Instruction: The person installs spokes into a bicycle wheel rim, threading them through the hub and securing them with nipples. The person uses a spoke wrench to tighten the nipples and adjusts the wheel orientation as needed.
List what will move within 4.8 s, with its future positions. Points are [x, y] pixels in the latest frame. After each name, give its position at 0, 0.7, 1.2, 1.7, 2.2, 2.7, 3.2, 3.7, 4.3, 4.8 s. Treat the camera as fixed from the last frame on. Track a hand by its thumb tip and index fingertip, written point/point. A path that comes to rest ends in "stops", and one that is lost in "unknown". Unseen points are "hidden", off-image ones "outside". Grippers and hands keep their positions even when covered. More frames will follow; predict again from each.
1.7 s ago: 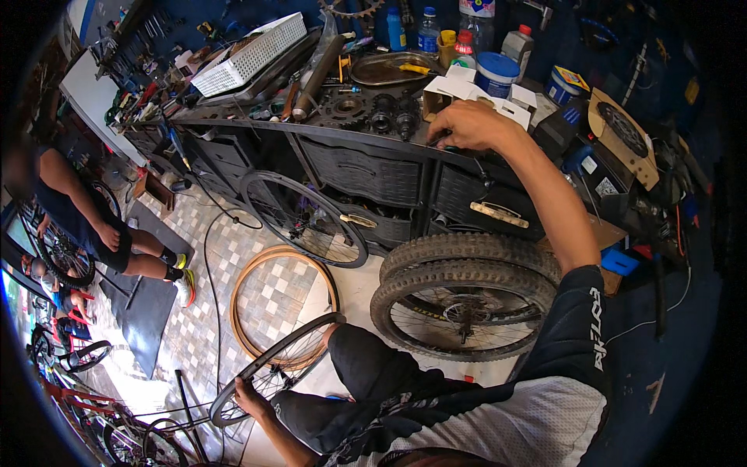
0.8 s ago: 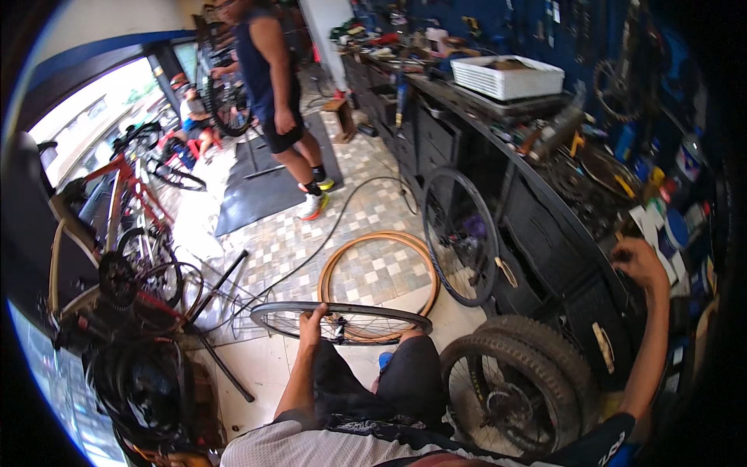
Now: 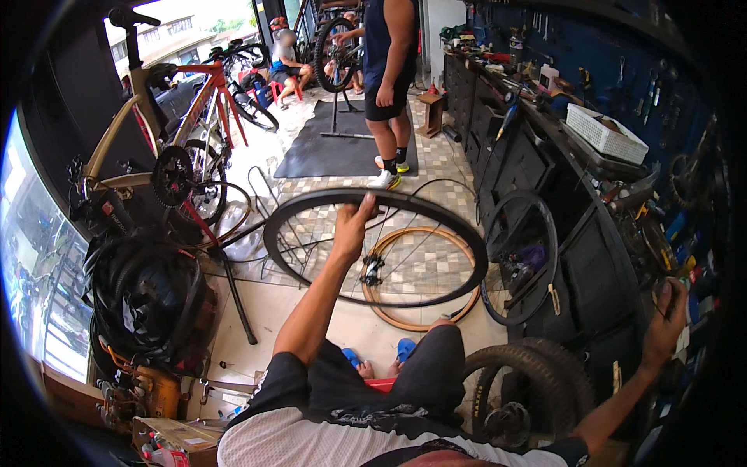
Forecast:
black spoked bicycle wheel with red hub: [373, 255] [337, 225] [366, 259] [386, 251] [398, 242] [372, 230] [352, 266] [366, 263] [371, 289] [379, 320]
thin black loose spoke: [670, 301] [567, 249] [556, 236] [564, 222] [570, 232] [551, 234] [563, 228] [561, 147] [453, 254] [427, 310]
left hand: [369, 195]/[378, 209] [281, 54]/[310, 71] [339, 110]/[364, 134] [249, 268]/[258, 271] [281, 271]/[290, 275] [232, 159]/[228, 173] [301, 108]/[290, 104] [361, 140]/[347, 122] [373, 274]/[361, 256] [381, 323]/[375, 310]
right hand: [667, 288]/[665, 282] [569, 272]/[560, 257] [540, 220]/[539, 235] [547, 217]/[543, 230] [556, 242]/[549, 243] [540, 245]/[523, 265] [553, 225]/[530, 233] [535, 157]/[527, 178] [450, 274]/[464, 256] [440, 320]/[447, 310]

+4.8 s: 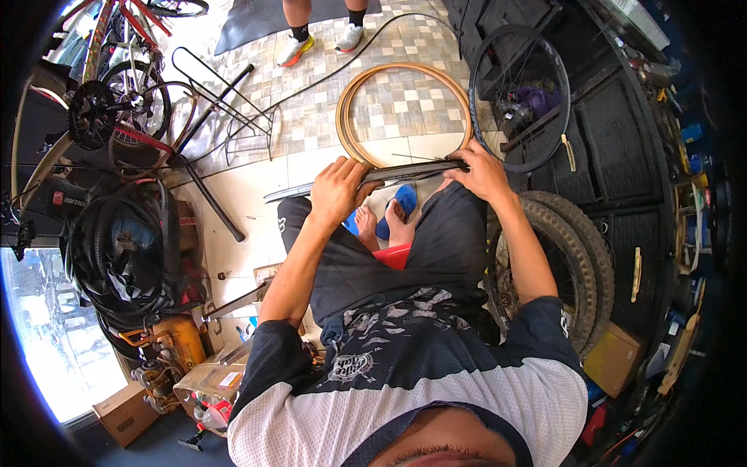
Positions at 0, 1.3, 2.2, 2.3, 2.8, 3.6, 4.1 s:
thin black loose spoke: [430, 159] [361, 169] [421, 164] [423, 159] [437, 138] [416, 165] [423, 162]
left hand: [378, 185]/[366, 170] [326, 160]/[340, 164] [366, 187]/[371, 179] stops
right hand: [447, 171]/[453, 157] [412, 180]/[399, 175] [433, 146]/[425, 144] [429, 149]/[424, 146] [410, 162]/[408, 154] [410, 170]/[409, 166] [410, 169]/[409, 164]

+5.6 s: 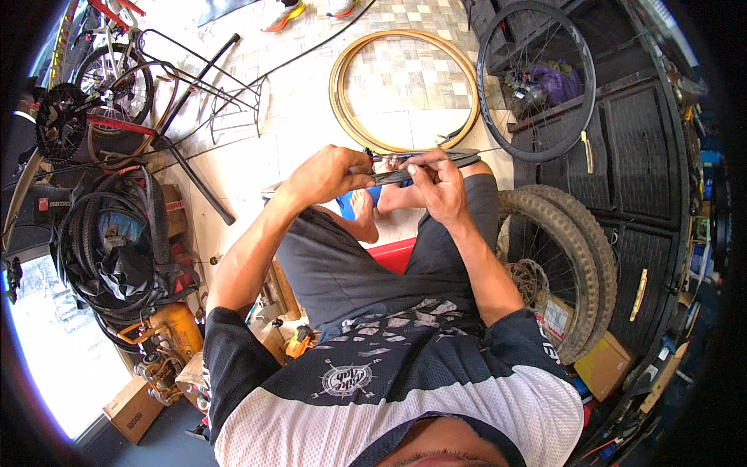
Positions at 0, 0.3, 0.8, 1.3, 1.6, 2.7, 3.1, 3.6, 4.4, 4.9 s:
thin black loose spoke: [432, 162] [442, 166] [451, 168] [433, 183] [430, 160] [364, 145] [327, 118] [324, 117] stops
left hand: [370, 183]/[365, 174] [367, 180]/[365, 171] [371, 181]/[365, 170] [376, 182]/[366, 174] [378, 175]/[369, 169] [348, 121]/[355, 112] [294, 103]/[301, 93] [293, 105]/[300, 94] [280, 109]/[288, 98] [280, 114]/[286, 101]
right hand: [412, 169]/[411, 160] [410, 175]/[411, 166] [405, 181]/[405, 170] [396, 178]/[396, 169] [403, 170]/[402, 160] [402, 158]/[389, 145] [431, 147]/[416, 138] [428, 147]/[414, 141] [431, 145]/[426, 132] [416, 158]/[419, 143]

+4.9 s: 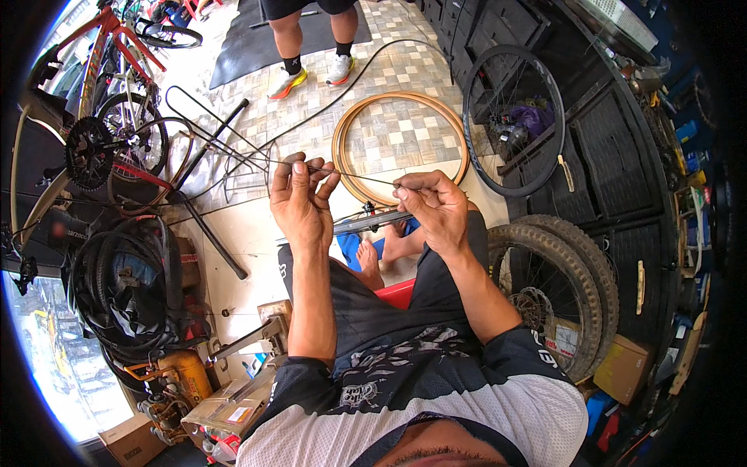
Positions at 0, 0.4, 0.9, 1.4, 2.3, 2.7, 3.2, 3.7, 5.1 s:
thin black loose spoke: [327, 170] [327, 173] [321, 176] [318, 176] [318, 179] [311, 180] [304, 176] [301, 180] [307, 180]
left hand: [295, 166]/[300, 156] [296, 168]/[300, 159] [296, 173]/[299, 163] [297, 175]/[298, 166] [295, 176]/[300, 170] [297, 180]/[302, 170] [292, 173]/[293, 173] [288, 175]/[289, 175] [295, 175]/[296, 178]
right hand: [403, 195]/[404, 183] [402, 197]/[407, 187] [404, 195]/[405, 181] [402, 192]/[408, 180] [405, 196]/[407, 191] [412, 191]/[411, 197] [399, 201]/[395, 199] [398, 199]/[404, 189] [403, 194]/[410, 193]

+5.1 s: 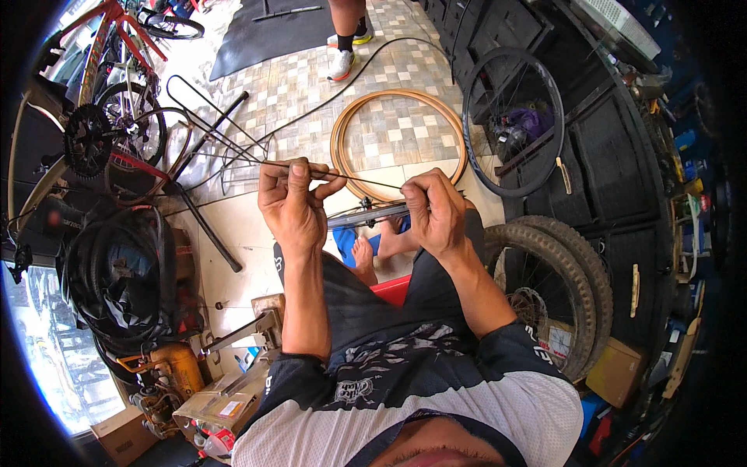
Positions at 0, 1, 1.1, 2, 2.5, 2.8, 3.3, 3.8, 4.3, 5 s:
thin black loose spoke: [308, 170] [433, 153] [442, 155] [350, 176] [331, 196] [328, 198] [328, 183] [333, 175] [333, 183] [327, 191]
left hand: [296, 165]/[296, 168] [398, 181]/[391, 164] [378, 205]/[372, 185] [364, 216]/[366, 208] [368, 217]/[365, 208] stops
right hand: [403, 188]/[410, 187] [413, 190]/[409, 181] [424, 184]/[418, 176] [398, 209]/[395, 200] [385, 215]/[386, 199] [386, 216]/[389, 205] [382, 214]/[385, 198] stops

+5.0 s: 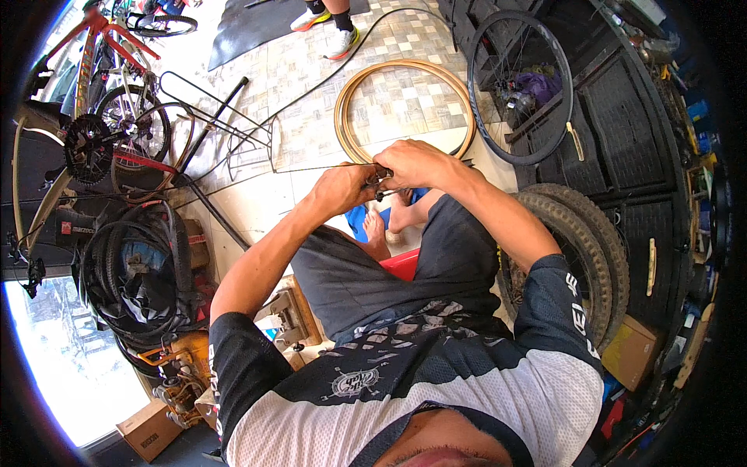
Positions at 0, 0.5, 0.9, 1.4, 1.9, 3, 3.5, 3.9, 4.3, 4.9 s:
thin black loose spoke: [327, 167] [326, 167] [330, 151] [333, 151] [329, 165] [362, 152] [460, 146] [447, 176] [432, 180] [436, 162]
right hand: [385, 185]/[388, 172] [385, 187]/[385, 170] [384, 186]/[387, 165] [386, 186]/[389, 166] [386, 187]/[391, 175] [387, 188]/[387, 165] [413, 173]/[411, 161] [403, 190]/[401, 176] [397, 190]/[392, 178] [400, 184]/[395, 172]

